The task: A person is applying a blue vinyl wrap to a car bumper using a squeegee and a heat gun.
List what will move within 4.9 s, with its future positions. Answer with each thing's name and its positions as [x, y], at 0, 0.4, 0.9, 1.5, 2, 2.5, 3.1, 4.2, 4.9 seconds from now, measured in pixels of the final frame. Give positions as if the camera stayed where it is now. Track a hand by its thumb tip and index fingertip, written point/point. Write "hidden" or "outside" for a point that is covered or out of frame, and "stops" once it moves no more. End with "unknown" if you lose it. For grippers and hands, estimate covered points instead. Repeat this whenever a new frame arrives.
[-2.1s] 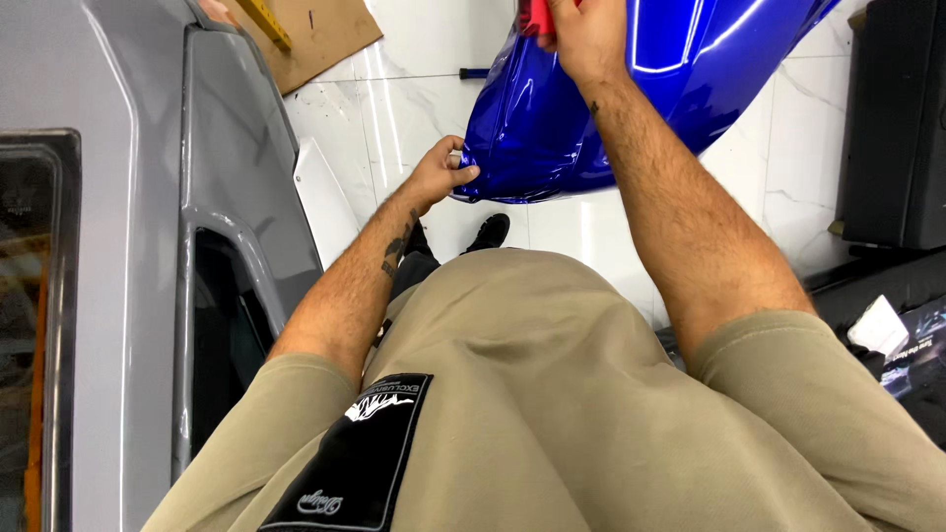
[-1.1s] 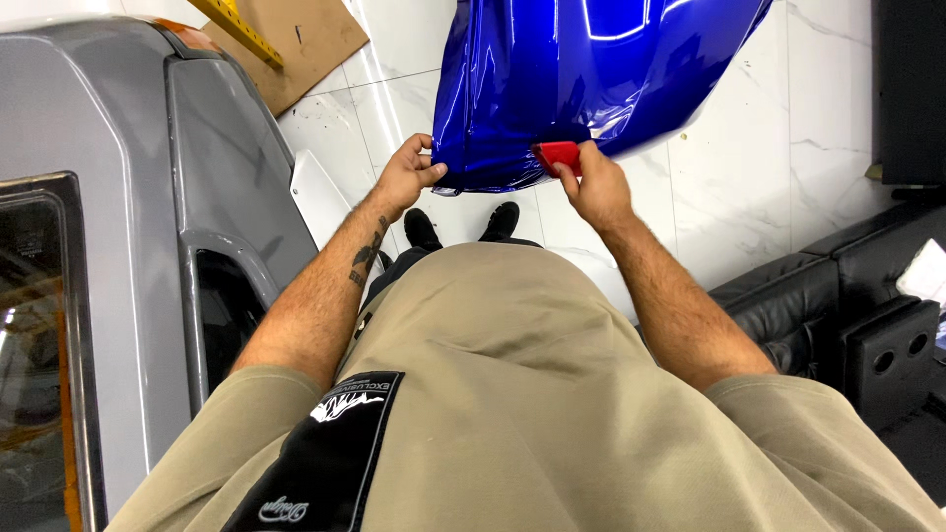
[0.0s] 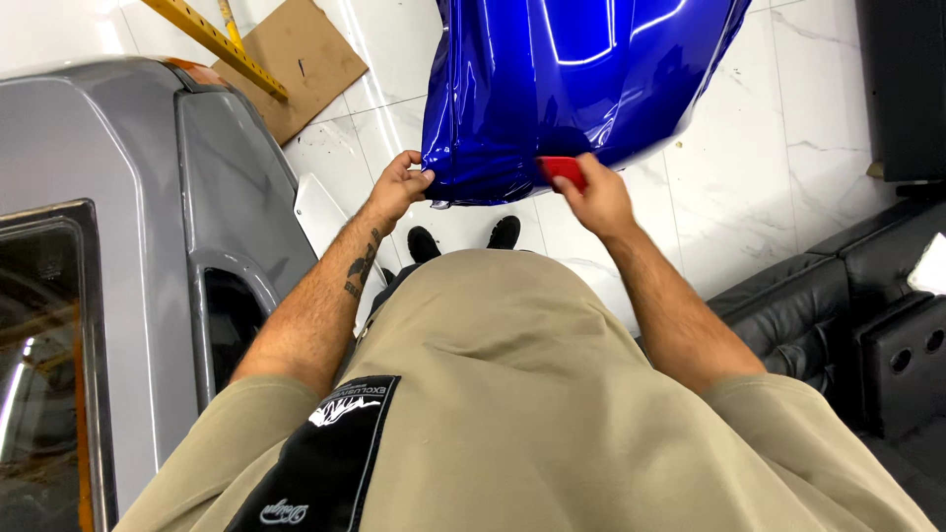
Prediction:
red squeegee: [560, 171] [636, 247] [701, 259] [749, 284] [770, 279] [804, 250] [907, 190] [659, 125] [630, 130]
blue vinyl wrap sheet: [569, 81] [587, 65] stops
left hand: [434, 172]/[430, 162] [500, 172]/[485, 116] [525, 170]/[530, 89] [528, 146]/[525, 90] [545, 142]/[539, 101] outside [634, 133]/[646, 85] [585, 260]/[567, 249] [602, 191]/[595, 176]
right hand: [557, 179]/[574, 172] [627, 253]/[641, 248] [696, 263]/[703, 263] [747, 288]/[751, 289] [768, 282]/[772, 283] [796, 259]/[800, 257] [908, 190]/[907, 189] [663, 129]/[659, 123] [631, 128]/[634, 132]

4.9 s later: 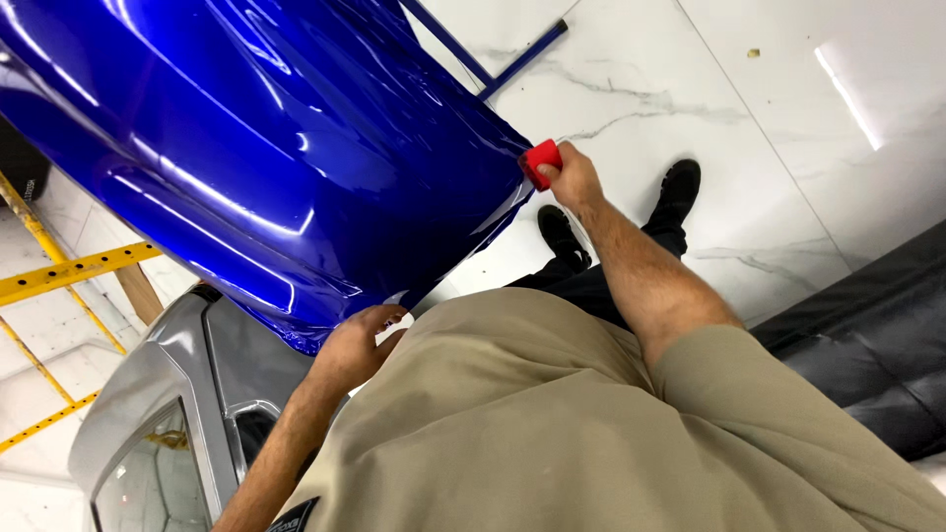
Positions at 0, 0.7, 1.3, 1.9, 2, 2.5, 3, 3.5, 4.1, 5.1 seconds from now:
red squeegee: [541, 164] [607, 191] [650, 215] [543, 191] [540, 192] [505, 210] [566, 238] [519, 252] [497, 257] [494, 265]
blue vinyl wrap sheet: [259, 155] [259, 155] [300, 132] [287, 121] [278, 121] [258, 129] [283, 142] stops
left hand: [403, 334]/[405, 312] [508, 229]/[521, 201] [498, 220]/[508, 168] [502, 177]/[503, 173] [500, 171]/[505, 166] [433, 194]/[434, 185] [483, 198]/[483, 160] [482, 200]/[484, 147] [478, 193]/[482, 146] [476, 185]/[481, 144]
right hand: [537, 164]/[551, 159] [600, 188]/[610, 182] [641, 208]/[656, 201] [536, 185]/[553, 161] [532, 185]/[548, 167] [503, 204]/[518, 188] [546, 203]/[549, 202] [497, 239]/[495, 208] [474, 240]/[471, 208] [474, 260]/[472, 208]

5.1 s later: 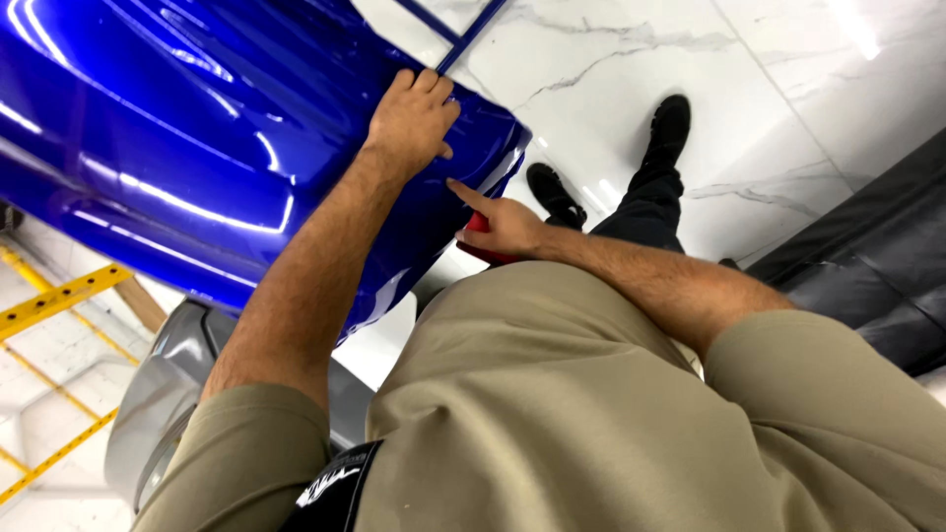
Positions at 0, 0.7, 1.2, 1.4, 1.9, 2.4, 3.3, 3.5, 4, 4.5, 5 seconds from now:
red squeegee: [480, 236] [465, 242] [465, 233] [477, 232] [458, 222] [456, 283] hidden hidden [465, 276] [473, 279] [481, 281]
blue vinyl wrap sheet: [236, 140] [243, 142] [238, 139] [233, 139] [229, 137] [291, 196] [380, 177] [385, 172] [372, 171] [383, 116] [375, 137]
left hand: [450, 154]/[449, 107] [450, 156]/[449, 105] [435, 161]/[447, 113] [434, 162]/[447, 116] [490, 261]/[457, 158] [447, 286]/[443, 278] [474, 180]/[476, 206] [470, 169]/[473, 197] [480, 168]/[483, 198] [480, 146]/[473, 184] [486, 157]/[465, 188]
right hand: [458, 234]/[449, 179] [447, 256]/[432, 186] [439, 236]/[430, 180] [458, 234]/[441, 182] [447, 218]/[449, 194] [456, 147]/[439, 122] [477, 152]/[460, 130] [481, 135]/[460, 115] [497, 120]/[471, 98] [499, 110]/[474, 104] [489, 99]/[465, 92]

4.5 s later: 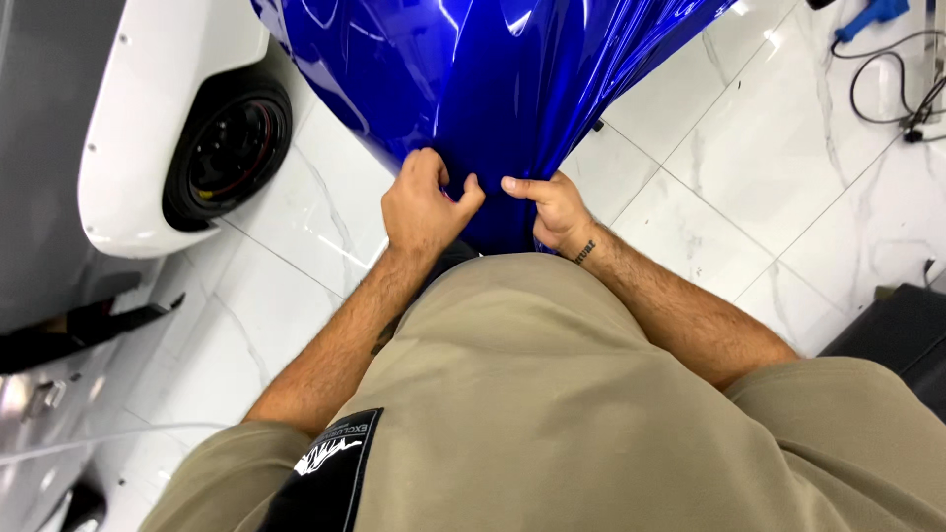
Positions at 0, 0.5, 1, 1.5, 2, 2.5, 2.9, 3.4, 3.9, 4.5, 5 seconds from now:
red squeegee: [350, 196] [353, 208] [356, 221] [346, 195] [389, 193] [350, 204] [331, 154] [422, 94] [349, 71] [350, 151] [414, 244]
blue vinyl wrap sheet: [488, 89] [471, 93] [451, 95] [444, 76] [459, 87] [455, 88] [461, 88] [462, 81] [470, 71] [464, 58] [455, 65]
left hand: [474, 180]/[442, 182] [468, 192]/[438, 177] [453, 183]/[425, 167] [448, 153]/[414, 147] [420, 126]/[398, 127] [452, 164]/[407, 125] [467, 138]/[417, 92] [479, 47]/[449, 1] [496, 45]/outside [467, 120]/[440, 128] [435, 192]/[418, 193]
right hand: [502, 184]/[502, 157] [512, 183]/[514, 157] [508, 170]/[509, 148] [495, 158]/[495, 139] [498, 159]/[493, 138] [494, 153]/[485, 143] [492, 154]/[478, 146] [495, 162]/[487, 150] [491, 161]/[485, 147] [488, 165]/[488, 149] [479, 175]/[481, 144]

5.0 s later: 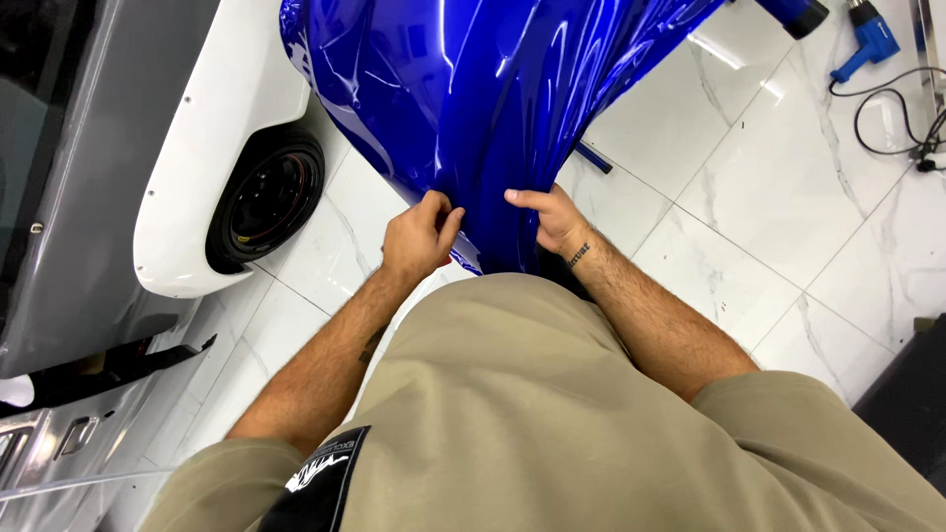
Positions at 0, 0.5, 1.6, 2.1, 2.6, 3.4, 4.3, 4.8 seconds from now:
red squeegee: [442, 260] [443, 257] [393, 282] [383, 275] [395, 276] [381, 230] [377, 200] [377, 214]
blue vinyl wrap sheet: [480, 96] [482, 100] [474, 126] [469, 123] [477, 121] [482, 113] [478, 91] [475, 98]
left hand: [462, 211]/[445, 213] [465, 207]/[443, 204] [482, 238]/[465, 258] [483, 255]/[471, 222] [495, 262]/[500, 222] [481, 176]/[453, 199] [372, 106]/[350, 124] [376, 117]/[353, 134]
right hand: [501, 195]/[503, 168] [493, 183]/[499, 166] [492, 175]/[492, 161] [492, 224]/[489, 206] [510, 215]/[504, 206] [512, 224]/[502, 210] [535, 217]/[511, 194] [491, 166]/[502, 138]

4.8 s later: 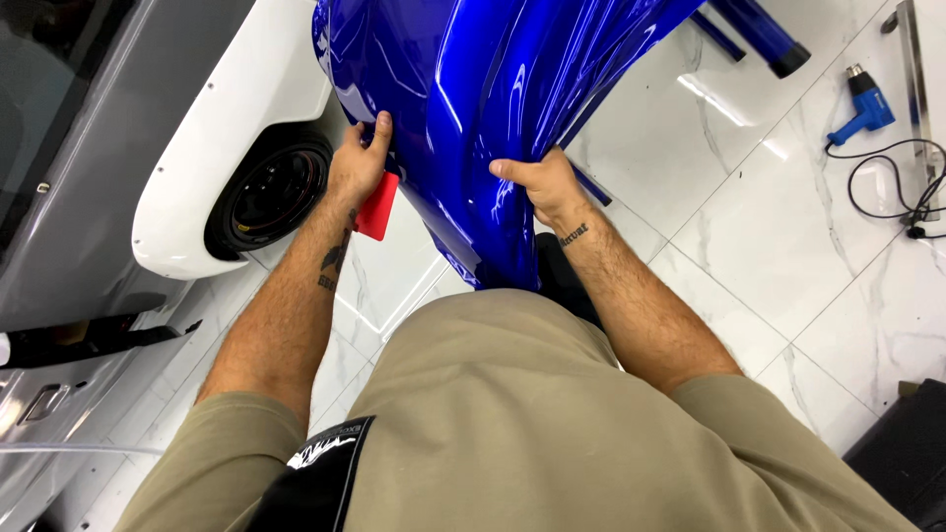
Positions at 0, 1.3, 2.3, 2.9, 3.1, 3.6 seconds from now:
red squeegee: [375, 205] [360, 193] [375, 232] [378, 232] [386, 243] hidden
left hand: [384, 111]/[361, 128] [467, 170]/[484, 118] [461, 228]/[487, 196] [468, 225]/[483, 203] [471, 239]/[490, 219] [464, 196]/[466, 163]
right hand: [489, 168]/[502, 142] [509, 161]/[516, 141] stops

